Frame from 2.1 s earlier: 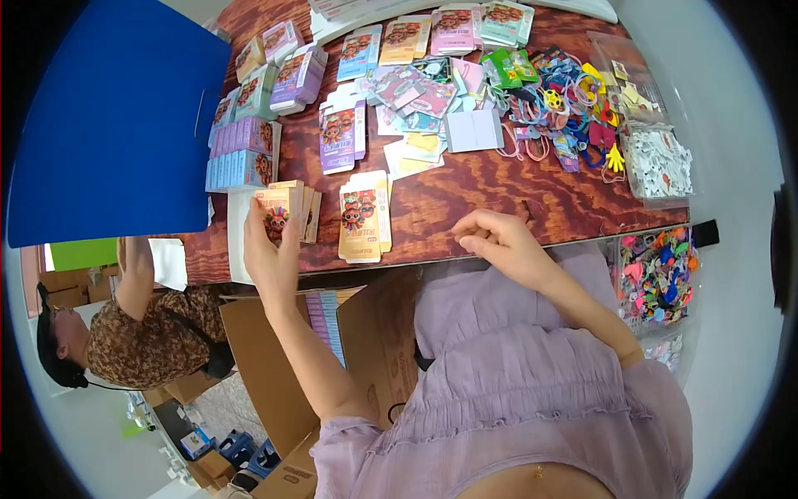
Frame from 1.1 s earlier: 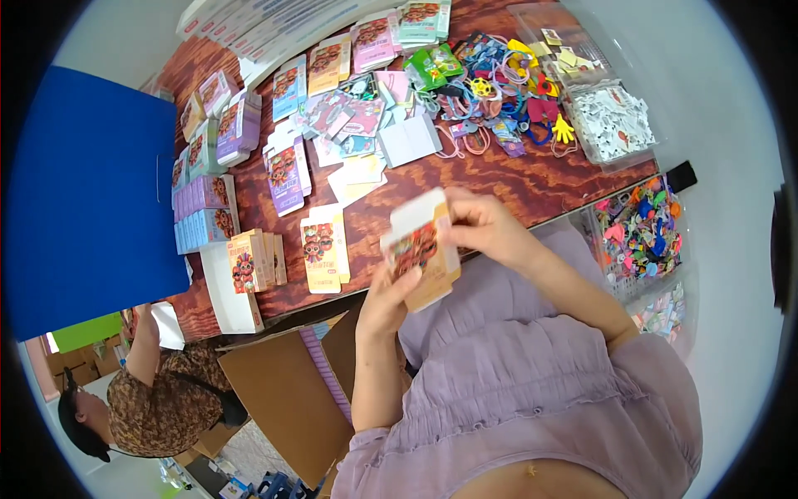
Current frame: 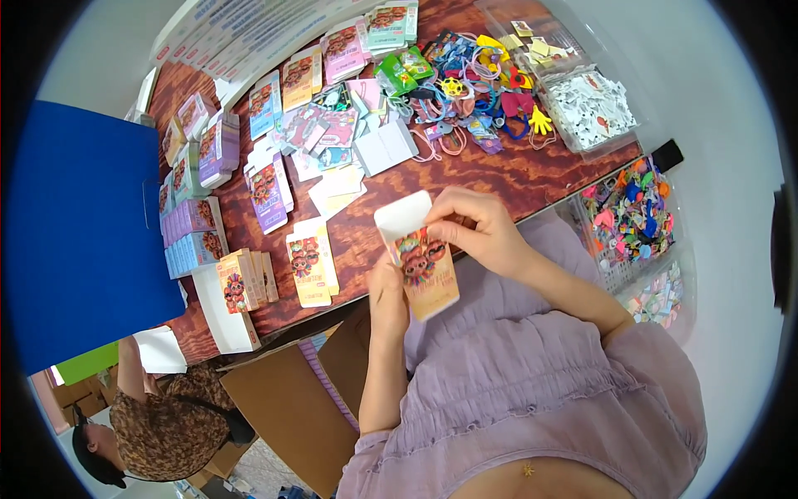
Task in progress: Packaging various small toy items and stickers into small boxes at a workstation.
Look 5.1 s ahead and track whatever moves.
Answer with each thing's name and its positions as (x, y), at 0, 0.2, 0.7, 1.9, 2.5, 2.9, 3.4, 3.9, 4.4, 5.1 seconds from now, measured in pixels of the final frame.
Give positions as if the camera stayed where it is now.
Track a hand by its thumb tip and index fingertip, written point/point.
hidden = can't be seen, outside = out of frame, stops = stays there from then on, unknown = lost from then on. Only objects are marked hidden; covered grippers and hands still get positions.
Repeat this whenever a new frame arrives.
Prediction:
orange cartoon box: (421, 262) (427, 250) (440, 267) (363, 250) (367, 239) (386, 247) (391, 254) (395, 238) (380, 235) (378, 247)
gray-backed sticker sheet: (384, 147) (384, 147) (384, 147) (379, 150) (396, 176) (402, 203) (405, 247) hidden hidden hidden
green toy packet: (400, 72) (400, 72) (400, 72) (400, 72) (400, 72) (400, 72) (400, 72) (386, 74) (401, 115) (378, 237)
left hand: (391, 262)/(415, 239) (407, 261)/(387, 230) (421, 272)/(392, 238) (397, 264)/(349, 229) (386, 260)/(346, 236) (405, 271)/(370, 240) (408, 281)/(377, 243) (414, 267)/(376, 234) (398, 257)/(361, 227) (398, 268)/(356, 238)
right hand: (431, 232)/(431, 225) (440, 222)/(437, 216) (442, 247)/(445, 237) (402, 155)/(382, 136) (411, 163)/(388, 154) (427, 224)/(428, 216) (418, 266)/(384, 247) (381, 83)/(378, 60) (417, 123)/(409, 114) (473, 218)/(468, 210)

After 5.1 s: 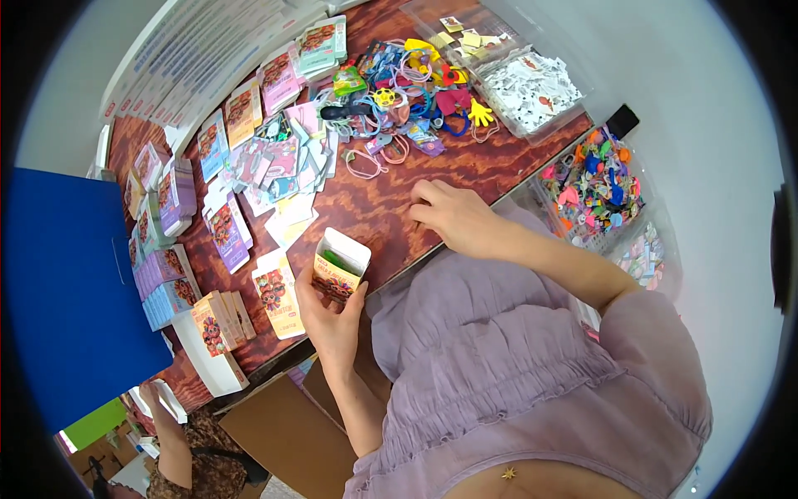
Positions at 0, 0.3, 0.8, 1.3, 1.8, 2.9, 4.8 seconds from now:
orange cartoon box: (338, 269) (339, 269) (353, 253) (355, 256) (352, 255) (406, 234) (412, 229)
green toy packet: (337, 259) (336, 261) (351, 247) (348, 249) (341, 252) (412, 224) (414, 216)
pink hair tie with purple tag: (368, 156) (368, 156) (368, 156) (368, 154) (360, 176) hidden hidden
small white picture card: hidden hidden hidden hidden hidden (508, 81) (448, 181)
left hand: (362, 286)/(317, 264) (363, 287)/(318, 264) (378, 278)/(335, 249) (371, 282)/(334, 253) (370, 276)/(329, 251) (422, 258)/(387, 220) (424, 255)/(383, 223)
right hand: (427, 223)/(420, 216) (488, 195)/(484, 189) (472, 130)/(470, 101) (385, 151)/(385, 146) (374, 180)/(376, 171) (496, 86)/(513, 88) (460, 172)/(454, 170)

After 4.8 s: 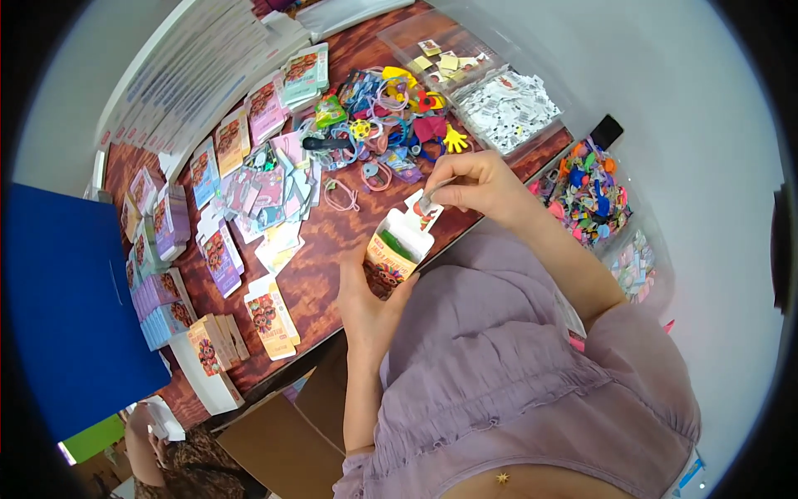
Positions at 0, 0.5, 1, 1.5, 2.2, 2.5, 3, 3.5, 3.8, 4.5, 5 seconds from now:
orange cartoon box: (394, 254) (376, 263) (365, 264) (379, 262) (397, 279) (397, 282) (398, 284) (336, 302) (193, 348) stops
orange cartoon box: (271, 319) (271, 319) (271, 319) (271, 319) (271, 319) (271, 319) (271, 319) (271, 319) (271, 319) (274, 324) (353, 308)
green toy packet: (394, 243) (368, 246) (358, 246) (364, 250) hidden hidden hidden hidden hidden hidden hidden
small white picture card: (424, 210) (384, 245) (368, 251) hidden hidden hidden hidden hidden hidden hidden hidden
left hand: (406, 280)/(366, 250) (395, 275)/(351, 253) (394, 271)/(343, 254) (383, 281)/(334, 253) (389, 291)/(358, 256) (390, 290)/(351, 255) (387, 285)/(367, 255) (352, 309)/(290, 289) (204, 347)/(169, 349) (285, 333)/(270, 332) (389, 329)/(370, 297)
right hand: (435, 201)/(429, 199) (399, 236)/(388, 233) (383, 255)/(376, 233) (395, 240)/(387, 225) (393, 250)/(390, 248) (406, 258)/(392, 248) (416, 266)/(397, 255) (370, 284)/(352, 265) (365, 297)/(356, 297) (360, 308)/(346, 303) (370, 311)/(370, 306)

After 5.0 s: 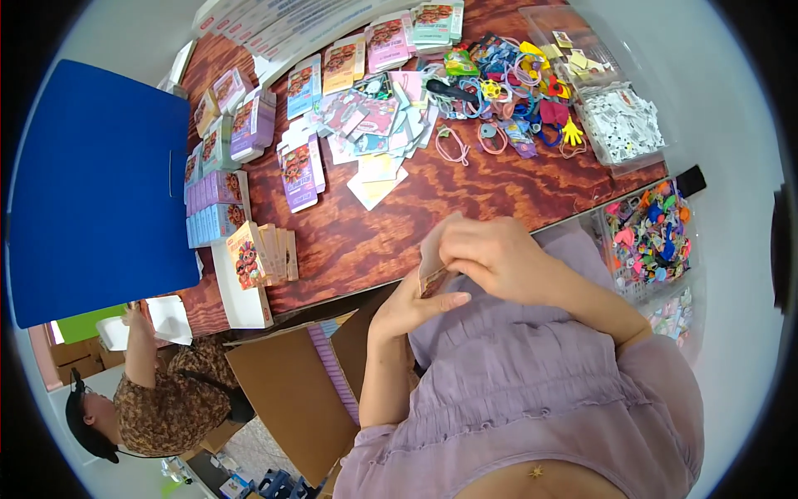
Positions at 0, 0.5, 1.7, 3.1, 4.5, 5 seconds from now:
orange cartoon box: (435, 258) (447, 259) (477, 268) (385, 233) (425, 229) (450, 233)
pink sticker sheet: (374, 117) (374, 117) (374, 117) (388, 101) (437, 221) hidden
purple-blue toy packet: (519, 140) (519, 140) (519, 140) (519, 140) (518, 134) (471, 223)
left hand: (463, 290)/(453, 253) (440, 259)/(446, 233) (454, 268)/(435, 233) (404, 252)/(362, 223) (434, 254)/(402, 213) (449, 257)/(428, 210)
right hand: (455, 266)/(458, 260) (459, 247)/(444, 238) (480, 230)/(478, 227) (401, 108)/(410, 98) (521, 147)/(535, 146) (478, 225)/(474, 214)

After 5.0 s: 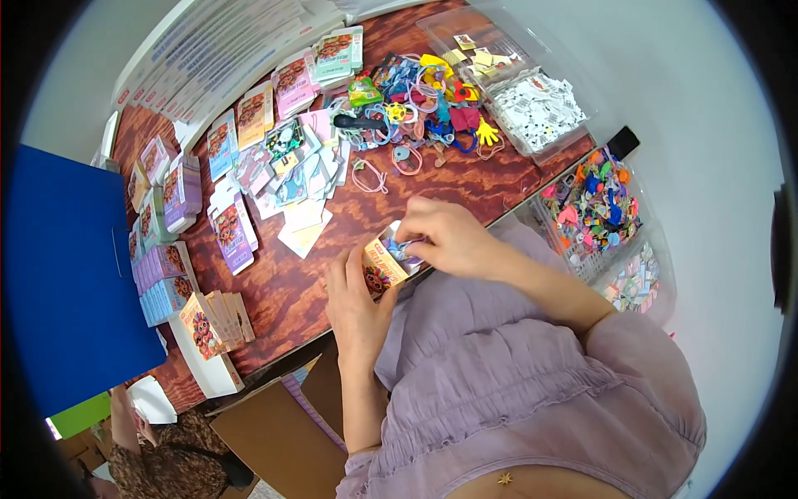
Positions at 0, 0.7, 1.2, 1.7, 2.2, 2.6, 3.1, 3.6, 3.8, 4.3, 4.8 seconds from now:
orange cartoon box: (387, 262) (378, 266) (360, 266) (363, 269) (361, 263) (350, 266) (394, 233) (395, 237) (395, 234) (396, 238) (419, 235)
purple-blue toy packet: (403, 249) (382, 257) (363, 258) hidden hidden hidden hidden hidden hidden hidden hidden
pink hair tie with charm: (368, 176) (368, 176) (358, 190) (378, 261) (371, 242) (386, 235) (401, 228) (401, 231) (401, 229) (402, 233) (424, 224)
small white picture card: hidden hidden hidden hidden hidden hidden hidden (540, 88) (549, 93) (553, 103) (526, 121)
left hand: (392, 285)/(360, 245) (388, 289)/(353, 253) (380, 283)/(341, 257) (385, 279)/(347, 252) (386, 275)/(343, 248) (383, 272)/(341, 242) (415, 258)/(375, 221) (410, 262)/(378, 226) (414, 262)/(376, 225) (416, 265)/(377, 228) (431, 260)/(396, 220)
right hand: (411, 248)/(405, 238) (414, 227)/(410, 225) (369, 185)/(369, 175) (377, 241)/(378, 235) (379, 240)/(377, 232) (359, 259)/(342, 220) (518, 103)/(514, 104) (536, 90)/(541, 91) (547, 92)/(547, 93) (551, 102)/(539, 90) (534, 117)/(510, 104)

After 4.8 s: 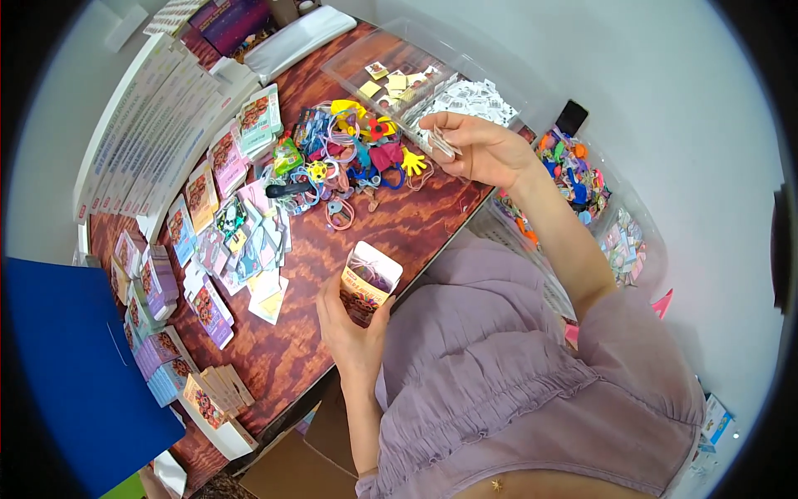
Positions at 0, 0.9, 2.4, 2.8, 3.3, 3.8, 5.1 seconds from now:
orange cartoon box: (368, 282) (349, 288) (384, 315) (382, 318) (267, 393) (215, 387) (259, 391)
small white picture card: (440, 143) (341, 277) hidden hidden hidden hidden hidden
left hand: (386, 302)/(342, 274) (375, 295)/(319, 283) (380, 326)/(332, 294) (378, 327)/(363, 299) (263, 399)/(213, 387) (201, 394)/(205, 382) (233, 391)/(234, 368)
right hand: (446, 137)/(421, 130) (361, 285)/(351, 275) (377, 285)/(374, 283) (389, 304)/(374, 299) (250, 363)/(241, 362) (221, 352)/(230, 356) (253, 392)/(252, 379)

